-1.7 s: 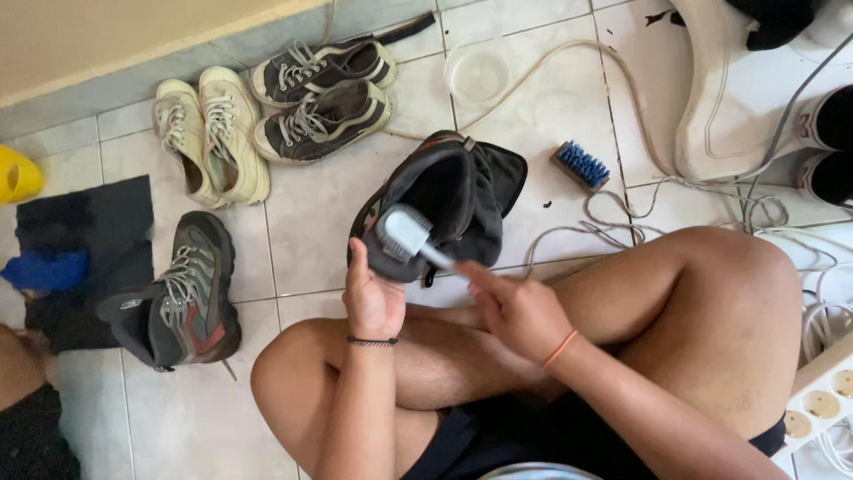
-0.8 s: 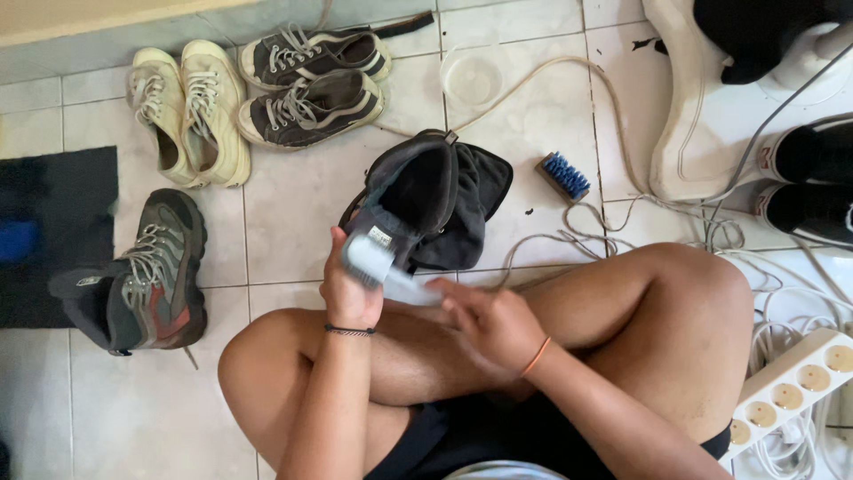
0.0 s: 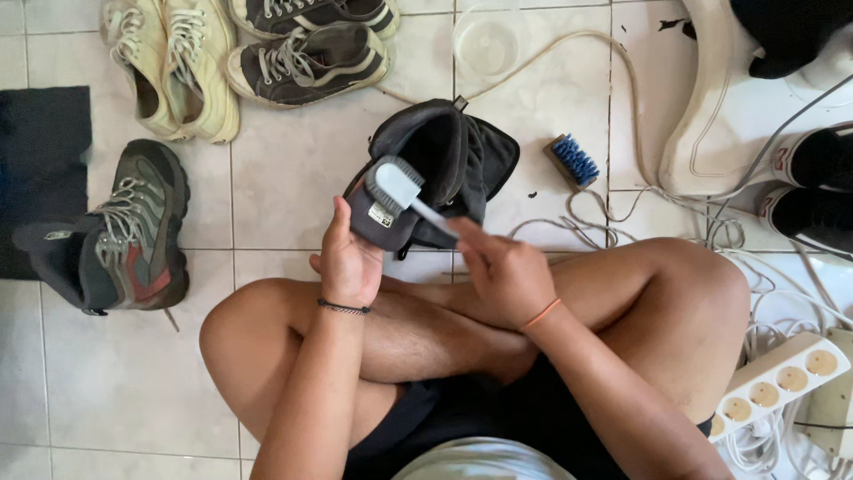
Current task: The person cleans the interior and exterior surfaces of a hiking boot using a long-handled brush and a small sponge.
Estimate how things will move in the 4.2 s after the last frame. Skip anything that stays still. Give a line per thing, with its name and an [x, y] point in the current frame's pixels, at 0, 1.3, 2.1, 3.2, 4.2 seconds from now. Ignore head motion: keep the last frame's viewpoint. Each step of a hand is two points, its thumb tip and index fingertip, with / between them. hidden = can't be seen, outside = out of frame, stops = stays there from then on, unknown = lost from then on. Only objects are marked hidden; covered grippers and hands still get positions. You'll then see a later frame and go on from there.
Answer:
light blue long-handled brush: [429, 215] [418, 241] [435, 221] [407, 260] [424, 251]
right hand: [466, 258]/[455, 237] [452, 280]/[439, 260] [471, 256]/[463, 240] [448, 294]/[438, 269] [467, 279]/[455, 260]

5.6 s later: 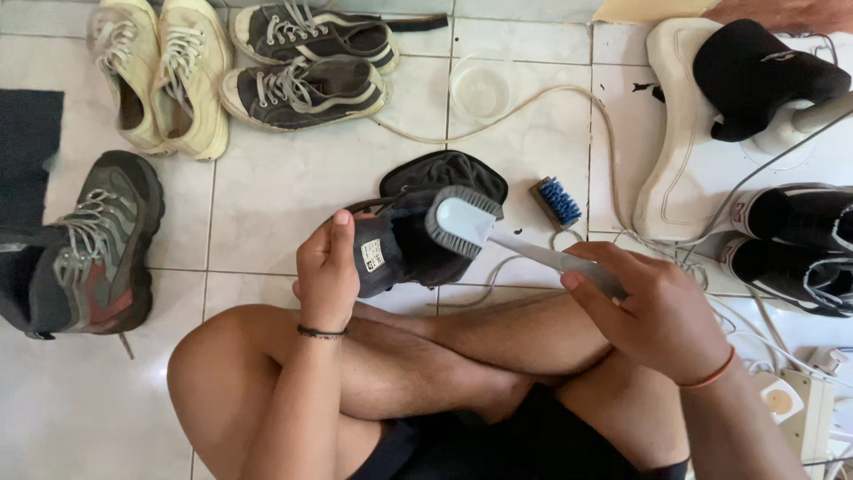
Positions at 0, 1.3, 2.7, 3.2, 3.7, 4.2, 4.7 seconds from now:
unlaced gray hiking boot with teal and red panels: [404, 240] [380, 222] [392, 270] [389, 247] [390, 190] [370, 177] [394, 181]
light blue long-handled brush: [522, 247] [426, 237] hidden hidden [456, 216] [441, 185] [463, 172]
left hand: [343, 217]/[372, 221] [377, 231]/[360, 208] [293, 275]/[338, 210] [287, 237]/[337, 196] [304, 167]/[382, 134] [321, 169]/[378, 144] [324, 164]/[371, 134]
right hand: [581, 295]/[580, 264] [428, 254]/[430, 238] [504, 339]/[512, 340] [499, 319]/[504, 313] [463, 261]/[462, 213] [482, 239]/[458, 207] [475, 204]/[461, 182]

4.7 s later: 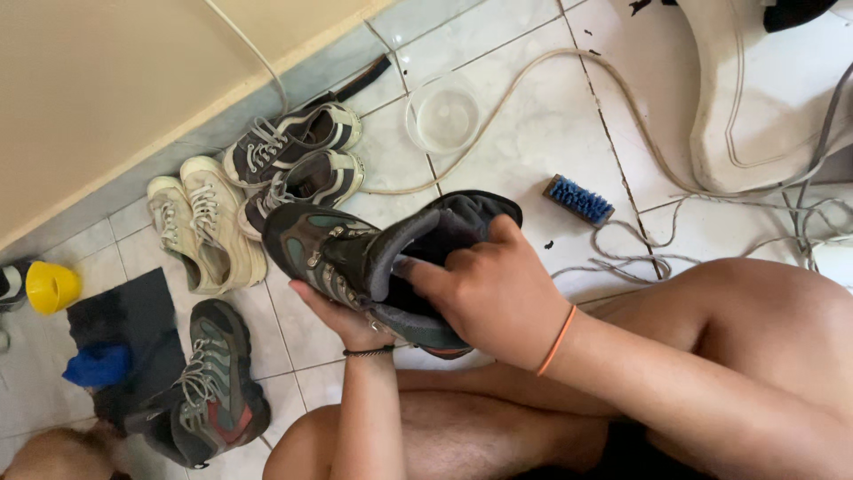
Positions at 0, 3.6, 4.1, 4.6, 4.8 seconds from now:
light blue long-handled brush: [403, 267] [402, 310] [390, 310] [389, 323] [430, 324]
right hand: [427, 296]/[407, 276] [458, 336]/[456, 331] [444, 347]/[442, 335] [445, 346]/[454, 355] [440, 346]/[442, 340]

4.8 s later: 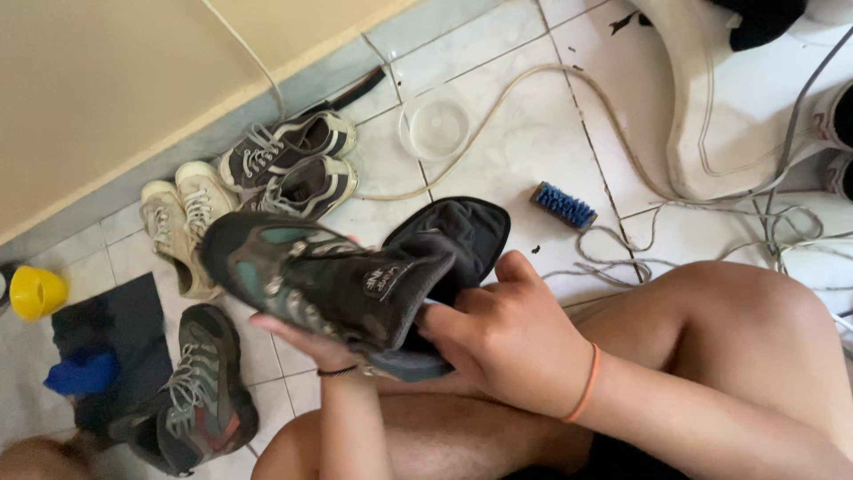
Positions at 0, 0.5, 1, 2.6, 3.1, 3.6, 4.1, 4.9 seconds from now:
unlaced gray hiking boot with teal and red panels: hidden hidden [318, 288] [297, 297] [290, 346] [275, 276] [355, 262] [312, 260]
light blue long-handled brush: [422, 312] [391, 305] [412, 292] [469, 275] [397, 379] [410, 304] [410, 296] [441, 307]
right hand: [432, 332]/[434, 328] [453, 329]/[441, 319] [471, 316]/[439, 303] [561, 294]/[534, 261] [506, 389]/[466, 368] [487, 336]/[462, 314] [463, 330]/[440, 301] [514, 353]/[485, 323]

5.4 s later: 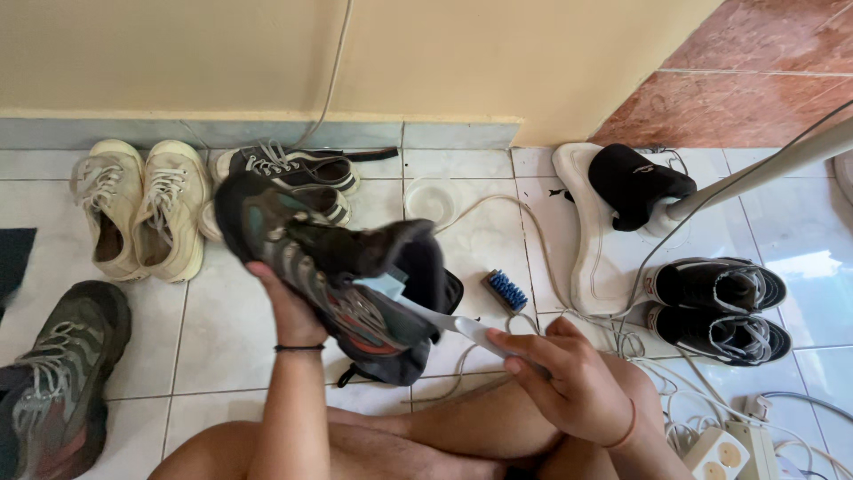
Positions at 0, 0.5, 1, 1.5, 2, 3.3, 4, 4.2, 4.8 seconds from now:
unlaced gray hiking boot with teal and red panels: [331, 267] [400, 294] [353, 272] [311, 273] [368, 275] [362, 283] [311, 276] [308, 276] [295, 274]
light blue long-handled brush: [446, 321] [495, 338] [450, 323] [451, 333] [482, 313] [498, 314] [450, 313] [443, 312] [454, 308]
left hand: [258, 273]/[310, 230] [321, 275]/[361, 246] [277, 281]/[310, 224] [227, 290]/[281, 236] [288, 296]/[328, 246] [253, 287]/[304, 225] [213, 296]/[272, 228] [210, 298]/[266, 230] [186, 304]/[237, 223]
right hand: [508, 366]/[489, 340] [494, 363]/[476, 341] [488, 364]/[469, 337] [505, 367]/[478, 343] [483, 346]/[471, 328] [509, 342]/[500, 318] [524, 352]/[513, 327] [521, 354]/[505, 325] [524, 341]/[514, 313]

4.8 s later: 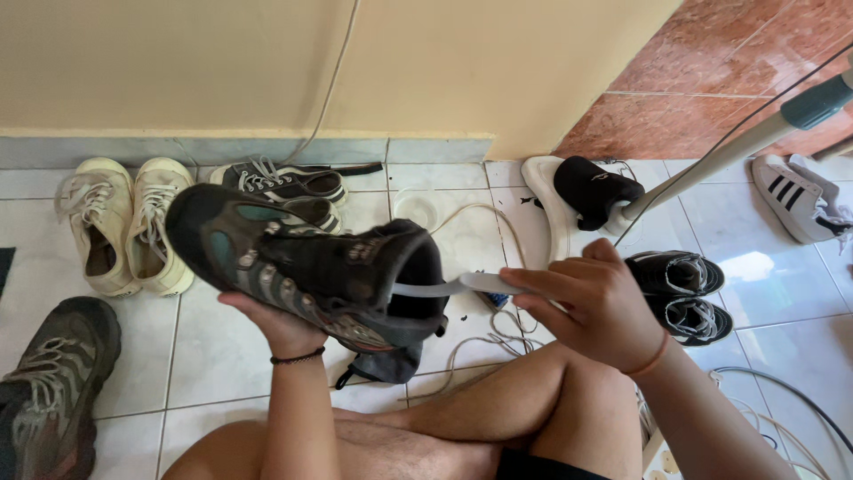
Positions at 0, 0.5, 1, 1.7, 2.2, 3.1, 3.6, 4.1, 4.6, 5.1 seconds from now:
unlaced gray hiking boot with teal and red panels: [309, 269] [241, 258] [269, 283] [302, 280] [282, 292] [350, 270] [339, 209] [288, 225] [242, 256] [231, 261]
light blue long-handled brush: [460, 284] [571, 254] [506, 323] [448, 406] [434, 372] [574, 322] [547, 309] [561, 314] [390, 364] [392, 351]
left hand: [216, 295]/[253, 226] [180, 334]/[211, 245] [207, 336]/[226, 264] [209, 323]/[222, 267] [188, 329]/[228, 249] [294, 274]/[286, 257] [274, 264]/[312, 248] [282, 306]/[239, 274] [265, 351]/[217, 311] [265, 358]/[201, 304]
right hand: [520, 306]/[510, 285] [633, 316]/[611, 289] [535, 389]/[511, 385] [523, 458]/[528, 410] [502, 418]/[501, 384] [597, 386]/[579, 401] [571, 373]/[563, 386] [563, 397]/[555, 389] [449, 416]/[465, 442] [457, 400]/[462, 429]

